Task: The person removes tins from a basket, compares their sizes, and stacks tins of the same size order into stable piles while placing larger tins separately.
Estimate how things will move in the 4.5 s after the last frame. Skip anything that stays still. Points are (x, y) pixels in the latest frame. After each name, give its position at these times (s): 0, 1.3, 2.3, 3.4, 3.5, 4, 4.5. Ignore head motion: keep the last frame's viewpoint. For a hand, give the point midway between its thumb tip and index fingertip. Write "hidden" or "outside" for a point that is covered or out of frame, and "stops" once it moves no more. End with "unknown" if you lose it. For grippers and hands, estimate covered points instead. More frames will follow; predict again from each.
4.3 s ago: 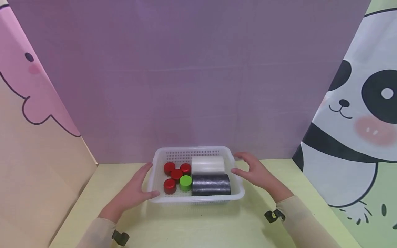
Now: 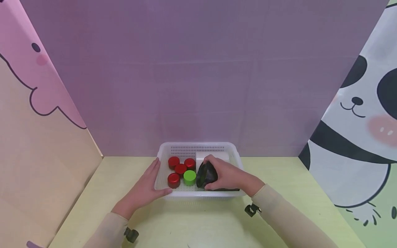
large black tin: (213, 176) (219, 168) (238, 149) (257, 140) (257, 140) (256, 144) (253, 149)
right hand: (212, 174) (228, 158) (248, 142) (267, 132) (267, 133) (265, 136) (262, 140)

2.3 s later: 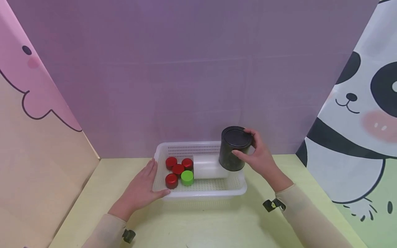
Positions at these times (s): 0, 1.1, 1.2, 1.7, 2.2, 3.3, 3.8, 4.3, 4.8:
large black tin: (234, 148) (253, 139) (253, 139) (252, 143) (250, 147) (246, 152) stops
right hand: (245, 141) (263, 131) (263, 131) (261, 135) (259, 139) (254, 143) stops

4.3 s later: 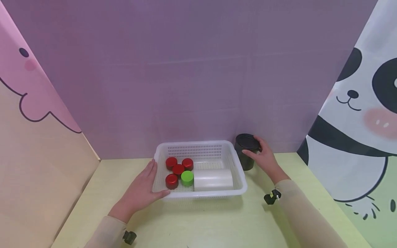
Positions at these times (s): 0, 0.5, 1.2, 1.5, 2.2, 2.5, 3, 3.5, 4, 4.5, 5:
right hand: (255, 142) (255, 140) (234, 148) (227, 152) (214, 163) (209, 168) (204, 174) (203, 176) (203, 177) (205, 175) (209, 168)

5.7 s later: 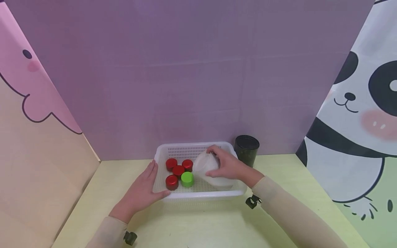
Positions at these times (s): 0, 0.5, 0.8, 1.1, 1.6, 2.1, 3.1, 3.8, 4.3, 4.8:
large white tin: (212, 169) (215, 165) (219, 159) (225, 153) (238, 149) (252, 148) (271, 146) (276, 145) (273, 147) (271, 148)
right hand: (213, 162) (221, 154) (228, 149) (236, 144) (251, 139) (264, 138) (282, 138) (287, 138) (285, 140) (282, 140)

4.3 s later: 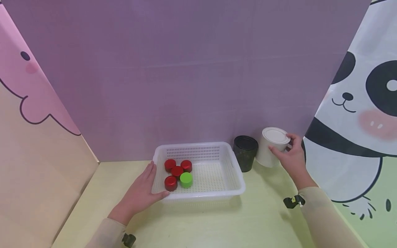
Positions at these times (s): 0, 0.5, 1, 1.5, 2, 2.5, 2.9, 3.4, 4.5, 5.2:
large white tin: (272, 147) (270, 149) (269, 150) stops
right hand: (283, 140) (280, 140) (278, 142) (276, 144) (276, 145) (276, 145) (276, 145) (277, 145) (248, 144) (217, 156)

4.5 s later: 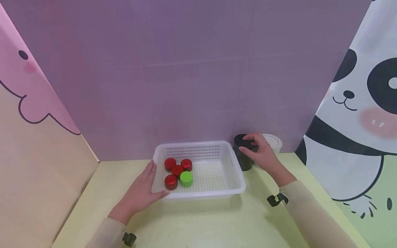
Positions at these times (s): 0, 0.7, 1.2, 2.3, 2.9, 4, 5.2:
small green tin: (186, 178) (186, 178) (186, 178) (186, 178) (186, 179) (187, 179) (196, 168)
right hand: (248, 143) (217, 155) (203, 163) (193, 172) (192, 175) (193, 177) (201, 166)

